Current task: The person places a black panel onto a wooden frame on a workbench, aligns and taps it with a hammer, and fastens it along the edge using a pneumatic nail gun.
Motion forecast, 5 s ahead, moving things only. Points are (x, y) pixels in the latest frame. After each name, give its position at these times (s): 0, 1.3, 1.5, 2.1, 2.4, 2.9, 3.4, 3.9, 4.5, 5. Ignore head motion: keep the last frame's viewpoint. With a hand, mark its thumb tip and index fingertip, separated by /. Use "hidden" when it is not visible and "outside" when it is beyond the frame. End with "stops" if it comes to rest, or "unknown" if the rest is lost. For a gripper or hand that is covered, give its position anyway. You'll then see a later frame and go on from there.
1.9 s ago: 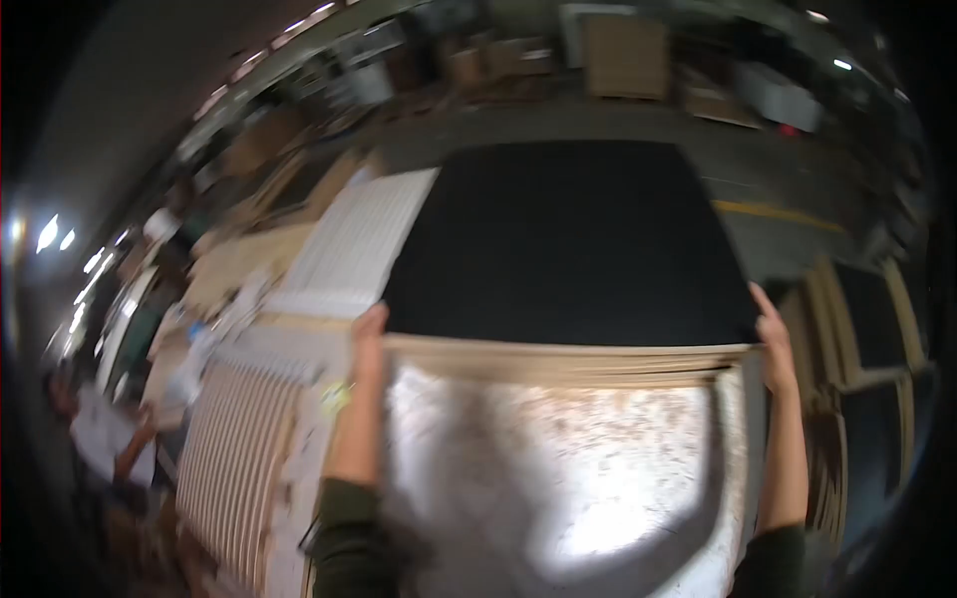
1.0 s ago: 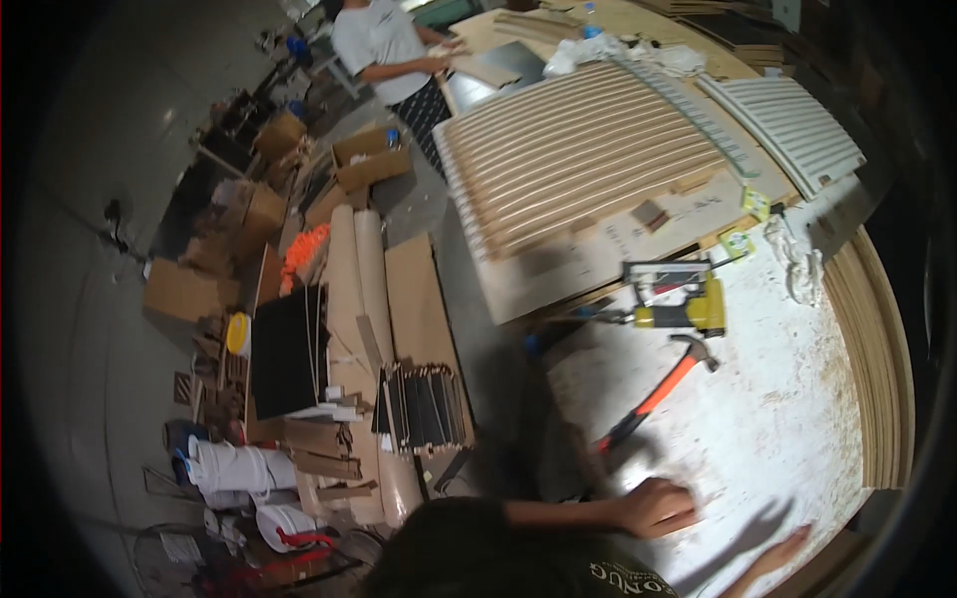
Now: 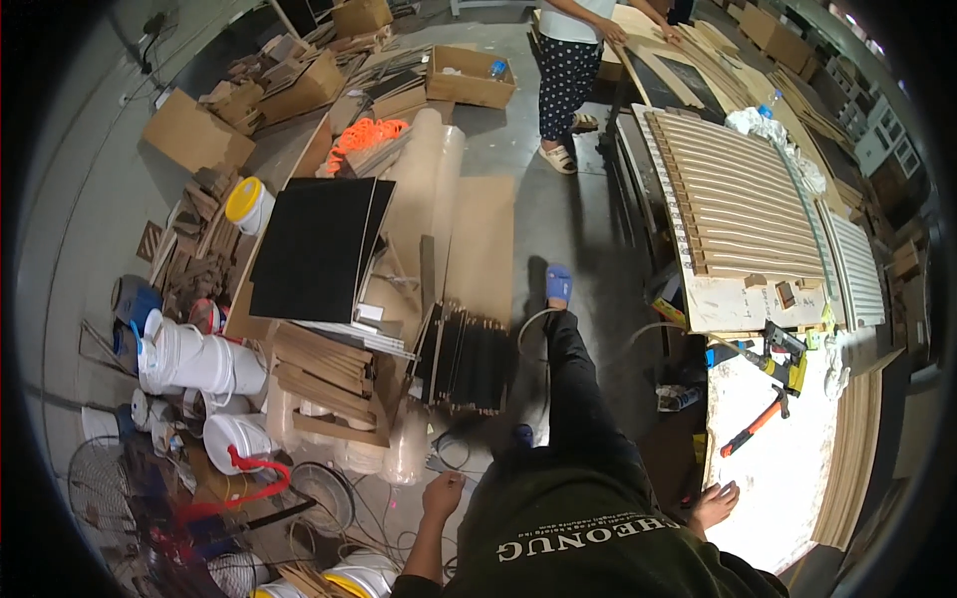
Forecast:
black square panel: (314, 250) (314, 250) (314, 250) (314, 250) (320, 240) (311, 246) (340, 212) (545, 96) (814, 73) (817, 172)
left hand: (463, 478)/(459, 478) (502, 344)/(492, 346) (488, 336)/(480, 340) (377, 364)/(381, 371) (348, 368)/(353, 380) (328, 373)/(338, 384) (319, 327)/(319, 341) (503, 107)/(513, 116) (620, 74)/(643, 90) (683, 83)/(664, 62)
right hand: (720, 487)/(736, 484) (740, 473)/(754, 473) (775, 439)/(790, 437) (482, 136)/(477, 128) (379, 187)/(379, 177) (359, 195)/(371, 187) (398, 166)/(415, 174) (602, 138)/(615, 164) (749, 184)/(749, 200) (781, 387)/(778, 393)

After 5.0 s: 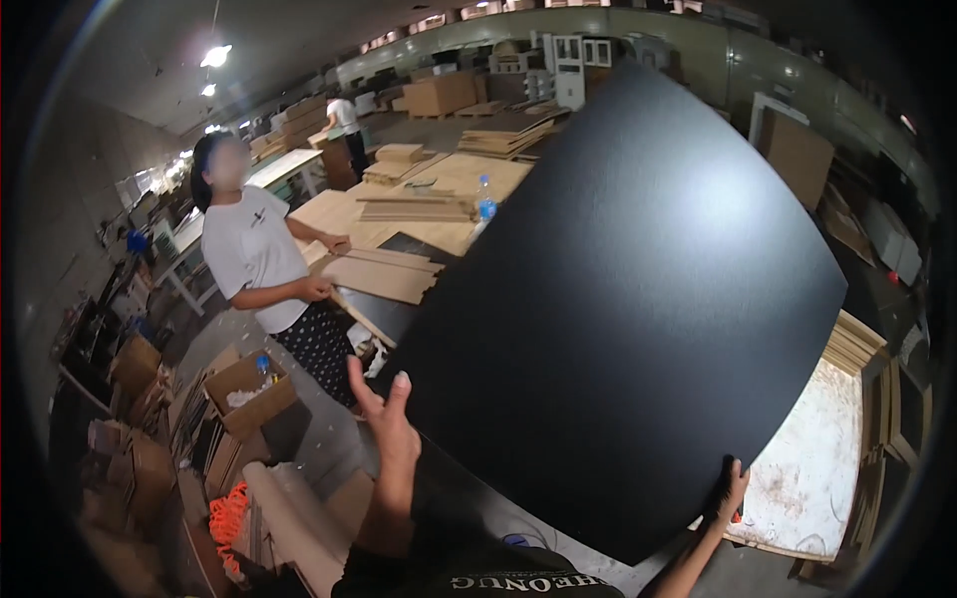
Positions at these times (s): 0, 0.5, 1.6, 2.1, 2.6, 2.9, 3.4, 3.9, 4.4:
black square panel: (621, 321) (547, 351) (502, 306) (505, 303) (512, 306) (518, 309) (518, 308) (527, 313) (530, 318)
left hand: (401, 380)/(365, 361) (413, 416)/(409, 416) (426, 372)/(419, 362) stops
right hand: (737, 458)/(736, 449) (697, 439)/(701, 438) (676, 373)/(682, 383) (681, 372)/(688, 383) (676, 374)/(686, 387) (676, 381)/(690, 389) (666, 390)/(685, 381) (650, 394)/(654, 394) (655, 399)/(664, 394)

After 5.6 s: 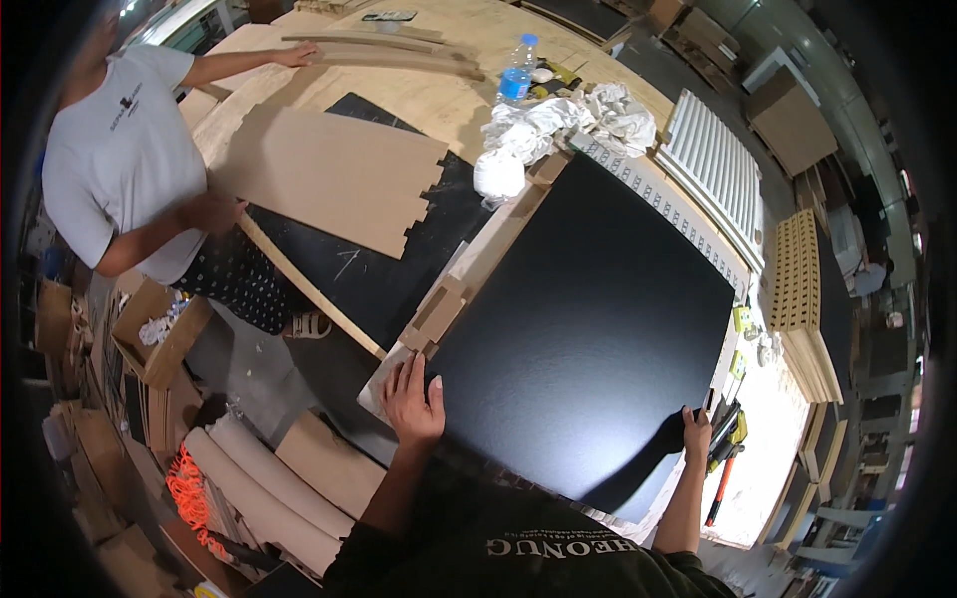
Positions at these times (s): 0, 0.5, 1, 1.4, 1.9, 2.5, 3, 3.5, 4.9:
black square panel: (586, 336) (582, 336) (632, 352) (604, 337) (600, 316) (597, 315) (598, 307) (595, 304) (584, 292)
left hand: (437, 381)/(418, 356) (430, 375)/(415, 363) (543, 371)/(517, 304) (530, 346)/(503, 298) (507, 301)/(485, 284) (492, 259)/(476, 261) (499, 234)/(487, 236) (503, 216)/(491, 219) (499, 216)/(493, 215)
right hand: (686, 409)/(697, 410) (684, 407)/(686, 409) (698, 406)/(697, 409) (705, 406)/(707, 406) (675, 411)/(678, 416) (662, 401)/(673, 398) (672, 389)/(680, 396) (692, 360)/(700, 360) (697, 328)/(695, 342)

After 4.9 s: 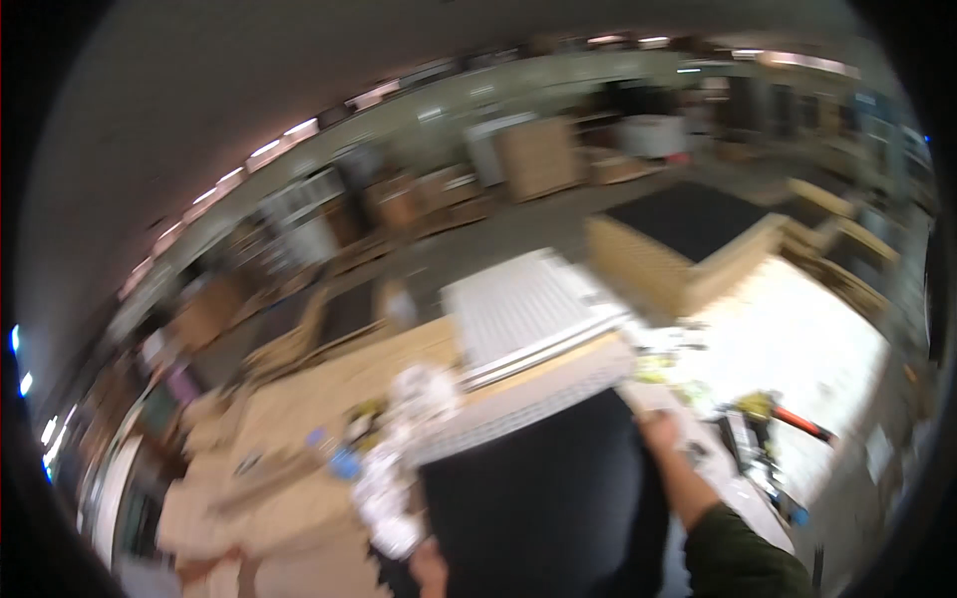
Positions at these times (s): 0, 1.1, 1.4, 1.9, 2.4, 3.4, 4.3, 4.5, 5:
black square panel: (546, 516) (559, 511) (558, 511) (560, 515) (557, 520) (579, 549) (590, 527) (579, 537) (597, 553)
left hand: (441, 535)/(440, 535) (435, 534)/(439, 530) (444, 528)/(445, 536) (443, 528)/(442, 536) (452, 534)/(441, 531) outside outside outside outside
right hand: (651, 419)/(665, 422) (662, 467)/(674, 463) (679, 447)/(687, 446) (680, 446)/(688, 442) (683, 483)/(693, 455) (671, 503)/(690, 472) (709, 567)/(708, 558) (712, 573)/(707, 565) (726, 576)/(723, 570)

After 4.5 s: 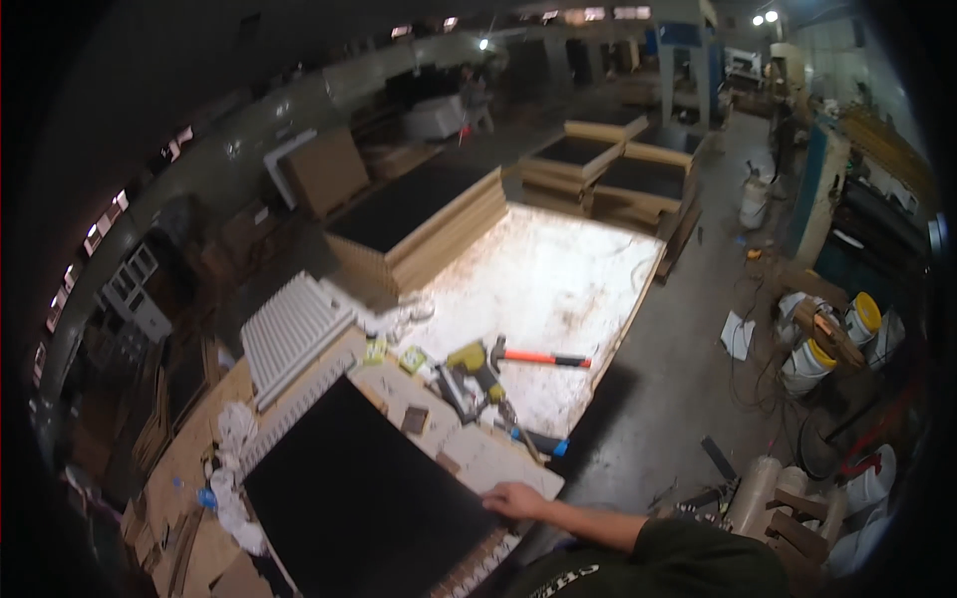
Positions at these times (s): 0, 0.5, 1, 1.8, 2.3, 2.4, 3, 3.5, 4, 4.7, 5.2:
black square panel: (362, 501) (365, 509) (367, 490) (347, 508) (329, 488) (333, 485) (331, 462) (341, 497) (338, 491) (339, 485) (343, 480)
claw hammer with orange handle: (538, 357) (538, 357) (538, 357) (540, 355) (406, 428) (364, 452) (358, 477) (368, 454) (365, 451) (317, 471) (312, 511)
left hand: outside outside (329, 544)/(300, 541) (405, 517)/(376, 510) (426, 427)/(410, 422) (381, 453)/(374, 444) (366, 486)/(364, 480) (374, 458)/(365, 455) (371, 453)/(363, 453) (323, 470)/(319, 473) (318, 515)/(314, 520)
right hand: (485, 506)/(483, 498) (499, 506)/(498, 501) (493, 479)/(494, 480) (560, 375)/(570, 356) (456, 465)/(449, 454) (434, 468)/(427, 451) (413, 458)/(415, 449) (416, 452)/(417, 430) stops

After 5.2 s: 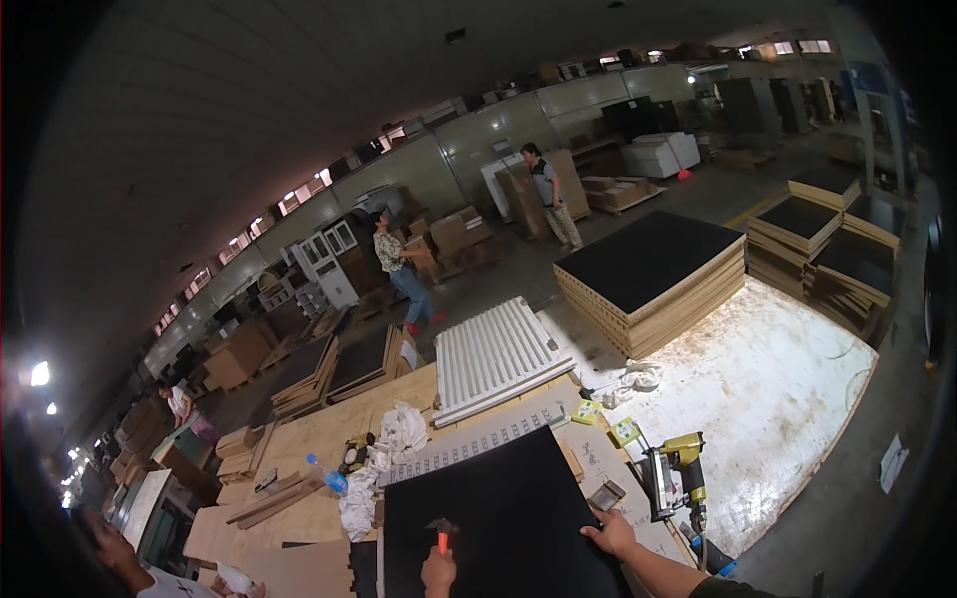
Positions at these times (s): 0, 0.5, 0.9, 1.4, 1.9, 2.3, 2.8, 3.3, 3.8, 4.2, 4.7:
black square panel: (493, 531) (501, 522) (507, 531) (496, 541) (488, 547) (510, 541) (507, 542) (511, 540) (508, 542) (509, 539) hidden
claw hammer with orange handle: (443, 546) (430, 546) (435, 552) (447, 567) (416, 574) (385, 578) (368, 551) (390, 532) (393, 547) hidden hidden
left hand: (448, 552)/(440, 553) (442, 556)/(436, 559) (445, 555)/(440, 554) (456, 570)/(453, 570) (423, 581)/(424, 582) (390, 567)/(383, 558) (387, 555)/(381, 548) (394, 536)/(389, 528) (398, 555)/(395, 539) outside/(399, 594) outside/(405, 593)
right hand: (581, 532)/(595, 514) (581, 522)/(594, 503) (600, 522)/(611, 518) (611, 525)/(613, 521) (590, 555)/(601, 536) outside/(467, 562) outside/(467, 564) stops

